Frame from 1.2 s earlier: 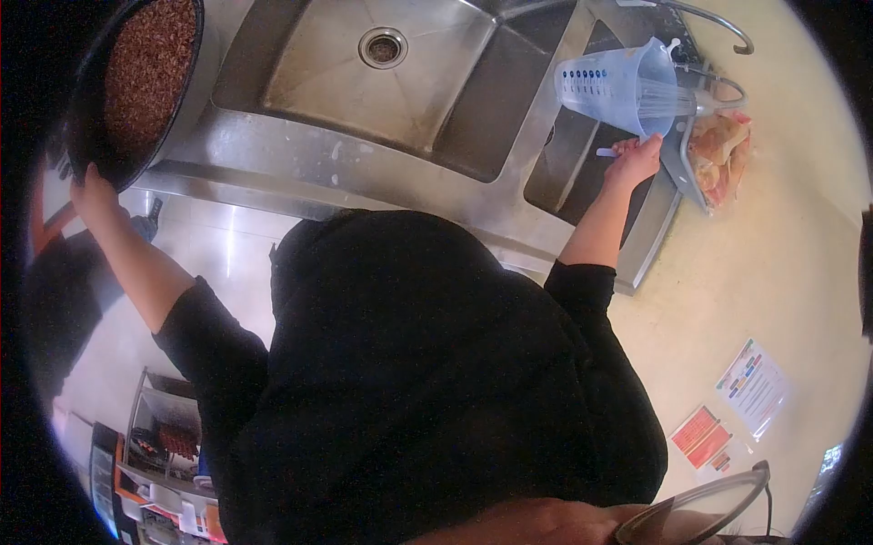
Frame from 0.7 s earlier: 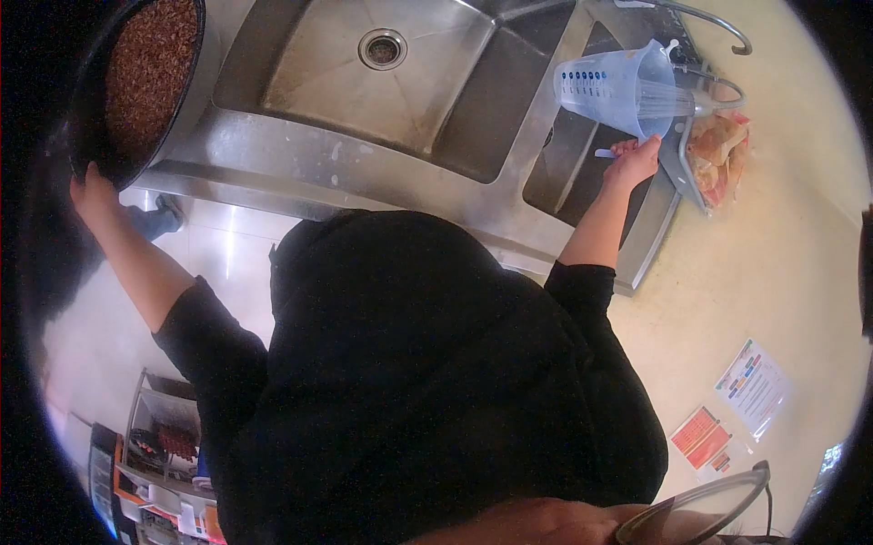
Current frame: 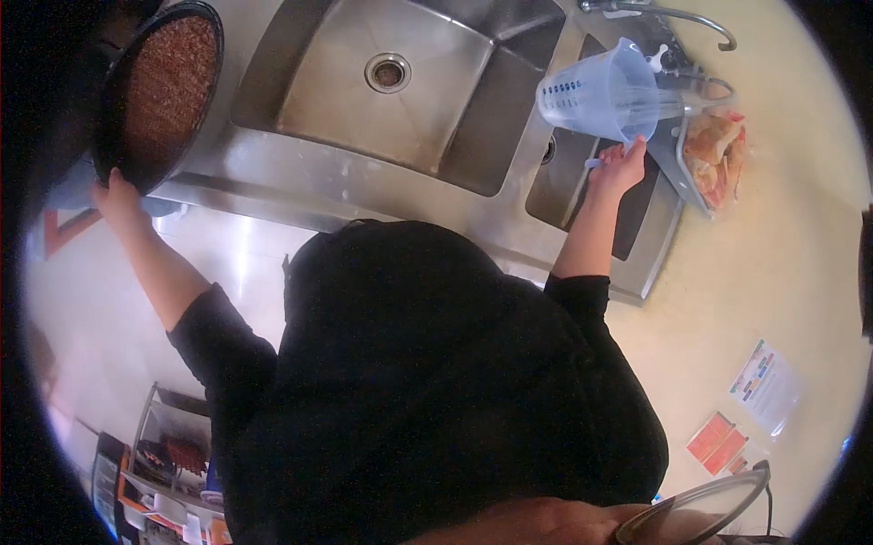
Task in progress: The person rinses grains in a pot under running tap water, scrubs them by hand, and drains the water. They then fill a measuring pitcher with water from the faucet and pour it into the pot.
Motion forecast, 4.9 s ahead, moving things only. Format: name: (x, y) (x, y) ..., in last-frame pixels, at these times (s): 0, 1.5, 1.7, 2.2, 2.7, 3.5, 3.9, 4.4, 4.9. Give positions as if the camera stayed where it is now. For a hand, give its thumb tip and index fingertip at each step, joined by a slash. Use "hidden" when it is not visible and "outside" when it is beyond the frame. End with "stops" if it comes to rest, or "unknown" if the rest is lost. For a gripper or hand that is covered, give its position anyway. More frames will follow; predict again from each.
clear measuring pitcher with blue markings: (600, 95) (606, 119) (631, 128) (640, 86) (623, 16) (609, 83) (628, 137) (546, 59) (205, 40)
right hand: (642, 138)/(626, 147) (646, 155)/(631, 162) (660, 165)/(644, 169) (708, 149)/(687, 155) (797, 109)/(765, 122) (691, 144)/(672, 149) (657, 169)/(643, 181) (645, 99)/(632, 121) outside

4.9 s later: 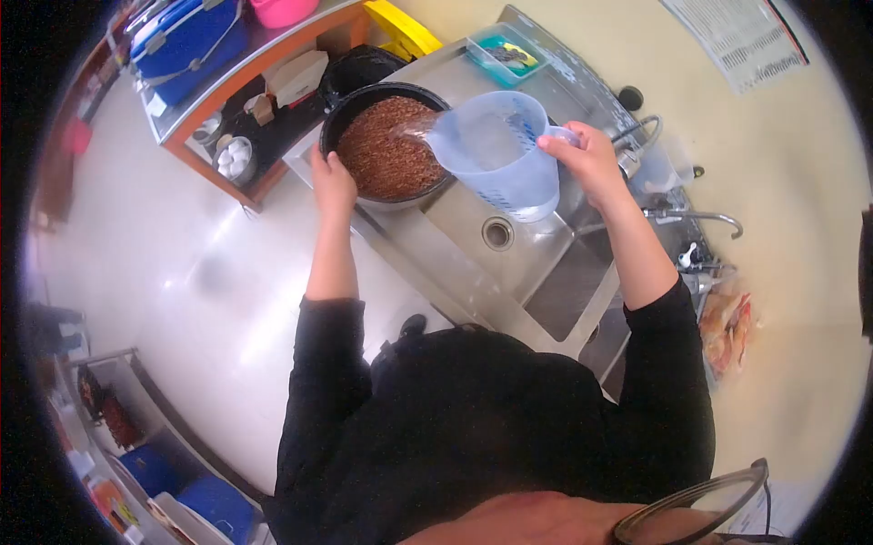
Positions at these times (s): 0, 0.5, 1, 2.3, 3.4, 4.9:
black pot of red grains: (387, 146) (386, 145) (387, 145) (357, 142) (346, 141) (93, 146)
clear measuring pitcher with blue markings: (501, 153) (501, 138) (498, 95) (697, 414) (699, 409) hidden
left hand: (331, 152)/(319, 139) (330, 154)/(321, 140) (331, 155)/(320, 142) (313, 150)/(295, 146) (304, 159)/(292, 156) (67, 178)/(74, 166)
right hand: (543, 141)/(551, 146) (492, 126)/(522, 110) (458, 119)/(483, 100) (695, 424)/(683, 433) (688, 279)/(687, 273) (125, 96)/(131, 81)

